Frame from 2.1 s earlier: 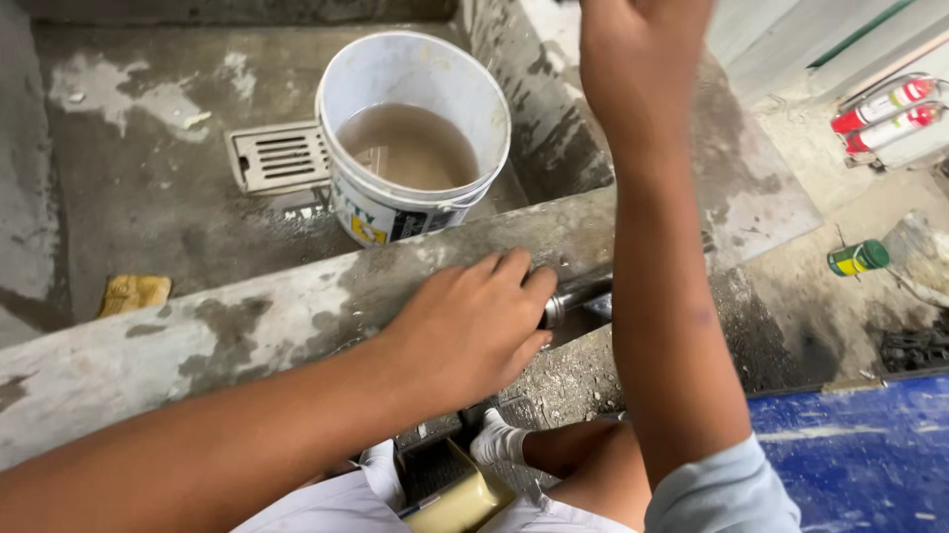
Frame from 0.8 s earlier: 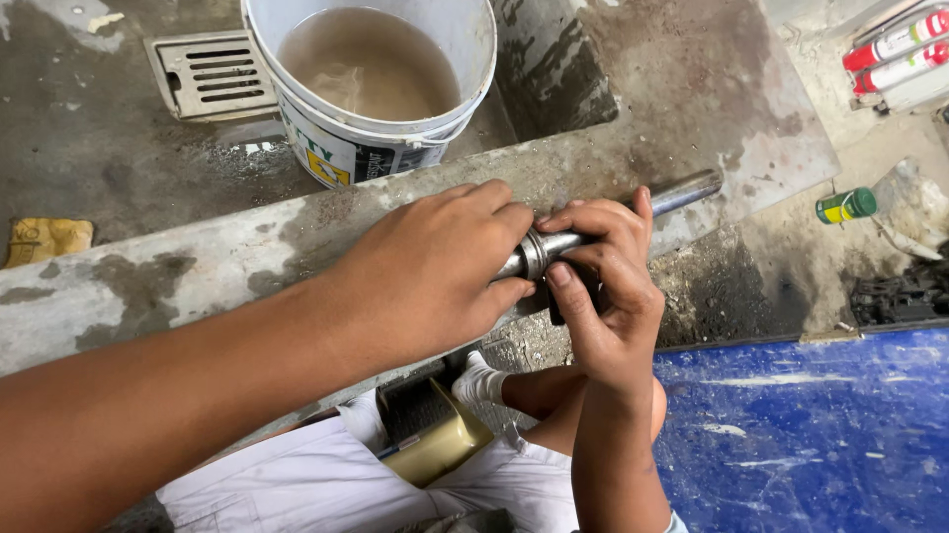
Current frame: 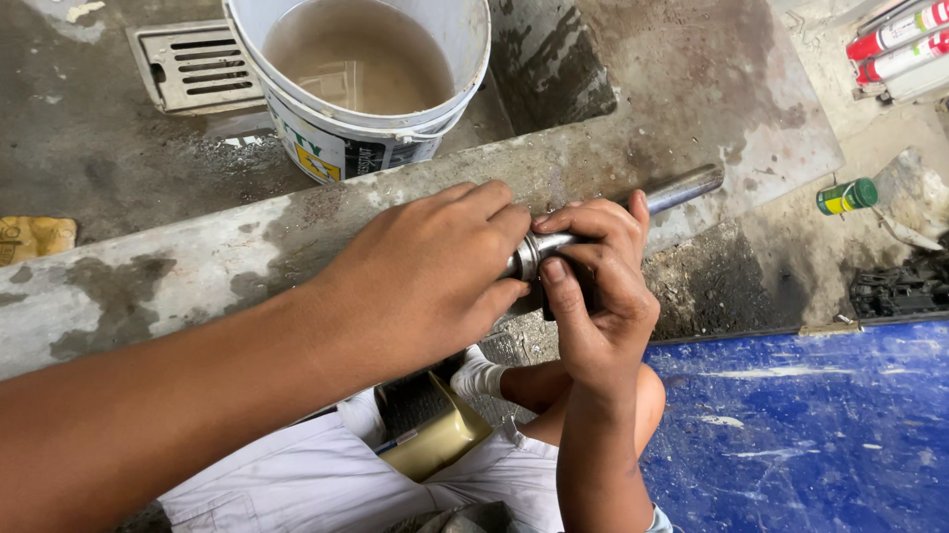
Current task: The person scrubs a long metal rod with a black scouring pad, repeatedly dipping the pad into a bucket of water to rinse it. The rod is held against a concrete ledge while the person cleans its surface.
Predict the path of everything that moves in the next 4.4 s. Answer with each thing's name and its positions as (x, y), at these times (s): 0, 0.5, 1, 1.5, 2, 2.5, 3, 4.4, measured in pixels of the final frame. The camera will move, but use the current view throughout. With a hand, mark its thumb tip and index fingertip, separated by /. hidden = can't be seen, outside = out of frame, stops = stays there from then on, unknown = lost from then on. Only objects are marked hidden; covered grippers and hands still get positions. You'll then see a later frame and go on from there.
long metal rod with collar: (528, 256) (565, 269) (602, 313) (592, 296) (587, 273) (585, 270) (604, 291) (611, 313)
black scouring pad: (575, 289) (611, 299) (644, 349) (638, 328) (632, 301) (636, 297) (659, 314) (657, 344)
left hand: (517, 297)/(507, 246) (559, 309)/(549, 261) (589, 357)/(582, 307) (584, 341)/(572, 292) (580, 318)/(569, 270) (628, 313)/(610, 236) outside (604, 360)/(597, 290)
right hand: (545, 262)/(552, 264) (581, 280)/(588, 281) (608, 328)/(617, 327) (603, 307)/(611, 306) (600, 287)/(606, 287) (616, 283)/(614, 280) (638, 300)/(633, 297) (641, 322)/(636, 325)

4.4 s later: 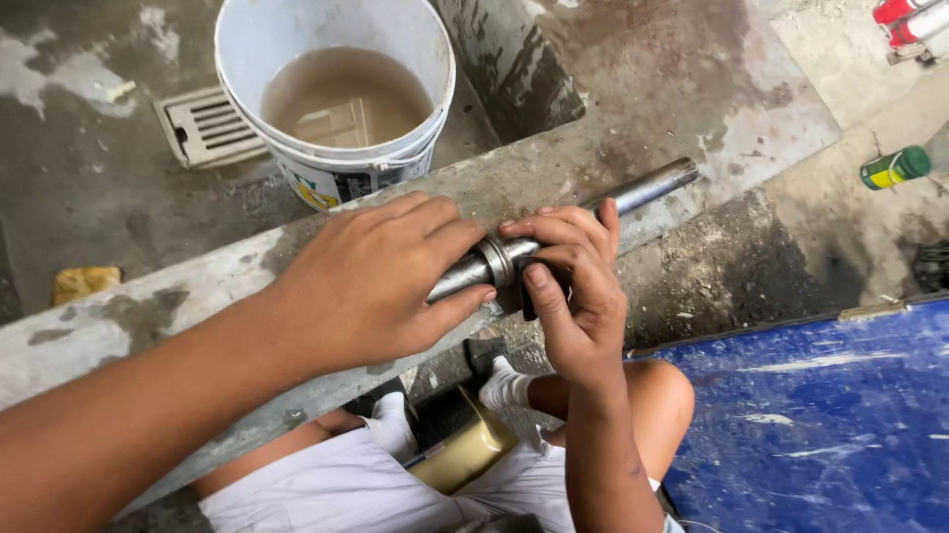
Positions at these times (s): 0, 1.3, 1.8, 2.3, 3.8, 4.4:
long metal rod with collar: (497, 261) (463, 190) (459, 187) (453, 177) stops
black scouring pad: (552, 289) (509, 214) (502, 216) (496, 205) (496, 197) (501, 204)
left hand: (486, 306)/(478, 238) (443, 234)/(425, 205) (437, 231)/(424, 201) (428, 219)/(416, 191) (411, 216)/(414, 180) (413, 218)/(417, 180)
right hand: (531, 268)/(530, 272) (479, 196)/(484, 202) (472, 198)/(477, 200) (467, 188)/(471, 192) (469, 181)/(471, 184) (471, 188)/(476, 191)

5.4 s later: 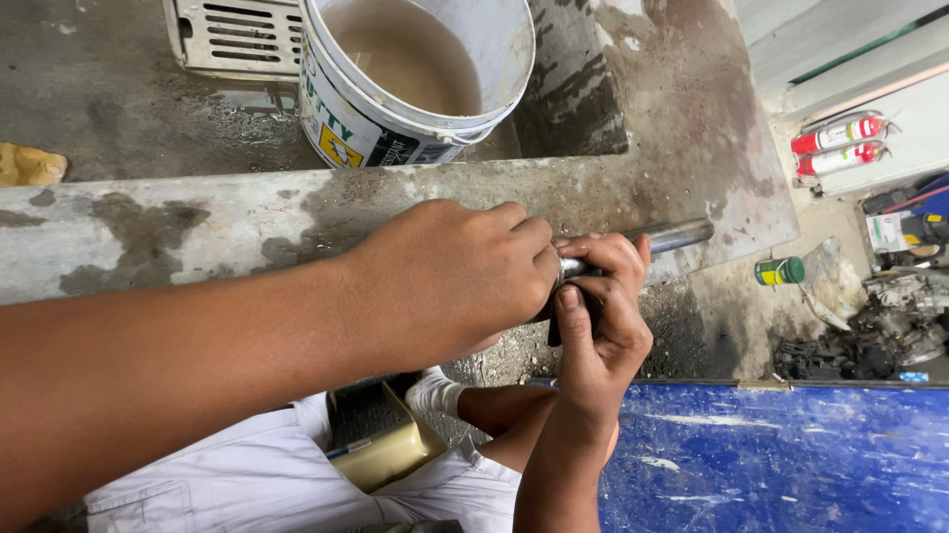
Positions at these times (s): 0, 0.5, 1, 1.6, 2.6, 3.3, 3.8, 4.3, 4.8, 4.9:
long metal rod with collar: (564, 269) (568, 268) (574, 273) (560, 278) (558, 267) (556, 271) (559, 291) (565, 299) (564, 286) (565, 282)
black scouring pad: (587, 309) (597, 304) (599, 311) (600, 317) (597, 308) (599, 312) (595, 320) (602, 338) (601, 325) (600, 319)
left hand: (503, 304)/(518, 271) (503, 306)/(518, 274) (500, 307)/(524, 276) (491, 306)/(500, 278) (522, 315)/(518, 278) (533, 317)/(513, 277) (545, 331)/(546, 268) (549, 337)/(550, 271) (550, 324)/(548, 266) (549, 323)/(547, 266)
right hand: (563, 283)/(557, 286) (570, 280)/(565, 280) (569, 286)/(566, 283) (571, 289)/(569, 286) (571, 277)/(567, 273) (568, 277)/(568, 278) (575, 296)/(578, 294) (575, 320)/(583, 323) (579, 294)/(579, 301) (581, 288)/(580, 296)

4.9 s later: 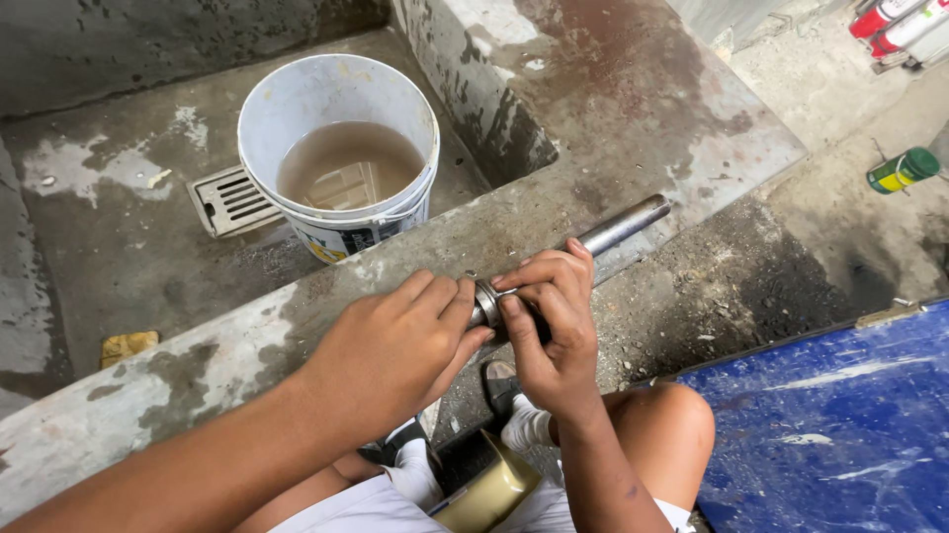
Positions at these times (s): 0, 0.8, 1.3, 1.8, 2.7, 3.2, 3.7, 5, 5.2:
left hand: (480, 344)/(464, 294) (479, 337)/(462, 290) (477, 336)/(458, 289) (462, 333)/(450, 293) (434, 337)/(443, 301) (459, 332)/(448, 297) (469, 326)/(452, 284) (477, 338)/(463, 281) (477, 334)/(462, 279)

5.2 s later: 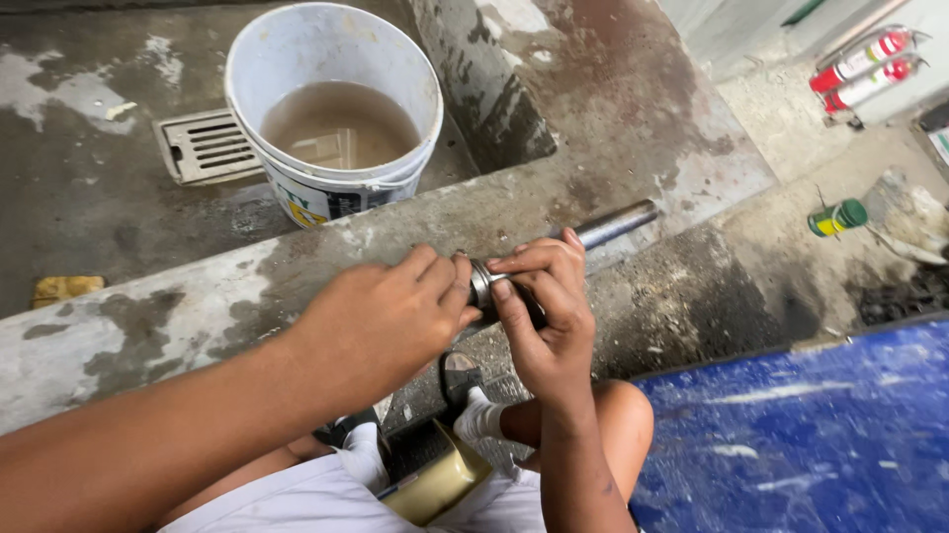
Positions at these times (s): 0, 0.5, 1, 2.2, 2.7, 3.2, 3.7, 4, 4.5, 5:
long metal rod with collar: (479, 283) (486, 288) (485, 287) (459, 287) (457, 275) (463, 295) (461, 296) (460, 297) (444, 282) (453, 272)
black scouring pad: (526, 303) (533, 317) (530, 301) (324, 99) (309, 137) (239, 76) (302, 21) outside outside (494, 243)
left hand: (467, 322)/(457, 265) (463, 322)/(456, 274) (451, 325)/(449, 283) (410, 327)/(421, 278) (447, 314)/(421, 283) (459, 334)/(433, 292) (456, 336)/(430, 293) (449, 335)/(422, 294) (430, 320)/(424, 269) (438, 307)/(428, 260)
right hand: (496, 289)/(501, 289) (500, 295)/(502, 292) (501, 286)/(501, 284) (337, 117)/(325, 108) (336, 150)/(323, 139) (269, 94)/(241, 87) outside (363, 1)/(351, 1) (413, 12)/outside (489, 226)/(483, 212)

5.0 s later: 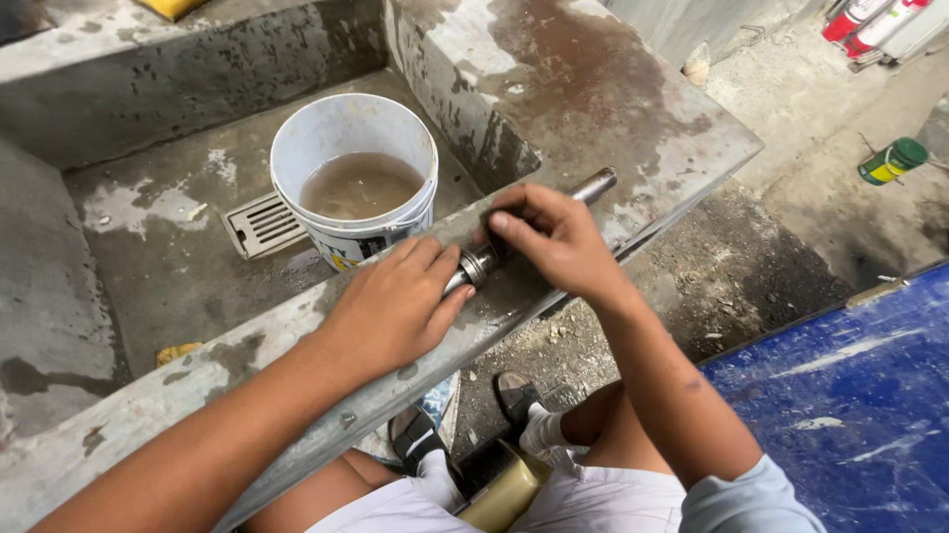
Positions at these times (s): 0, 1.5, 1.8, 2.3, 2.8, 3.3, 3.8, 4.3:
long metal rod with collar: (472, 266) (458, 225) (456, 224) (454, 225) (461, 230) stops
black scouring pad: (501, 237) (490, 236) (484, 243) (486, 242) (489, 255) (501, 247) (500, 247) (493, 247)
left hand: (464, 297)/(450, 261) (452, 252)/(443, 229) (452, 248)/(438, 236) (449, 249)/(437, 234) (456, 258)/(443, 233) stops
right hand: (494, 223)/(487, 214) (467, 227)/(477, 227) (464, 228)/(475, 227) (466, 227)/(475, 227) (473, 238)/(484, 234) stops

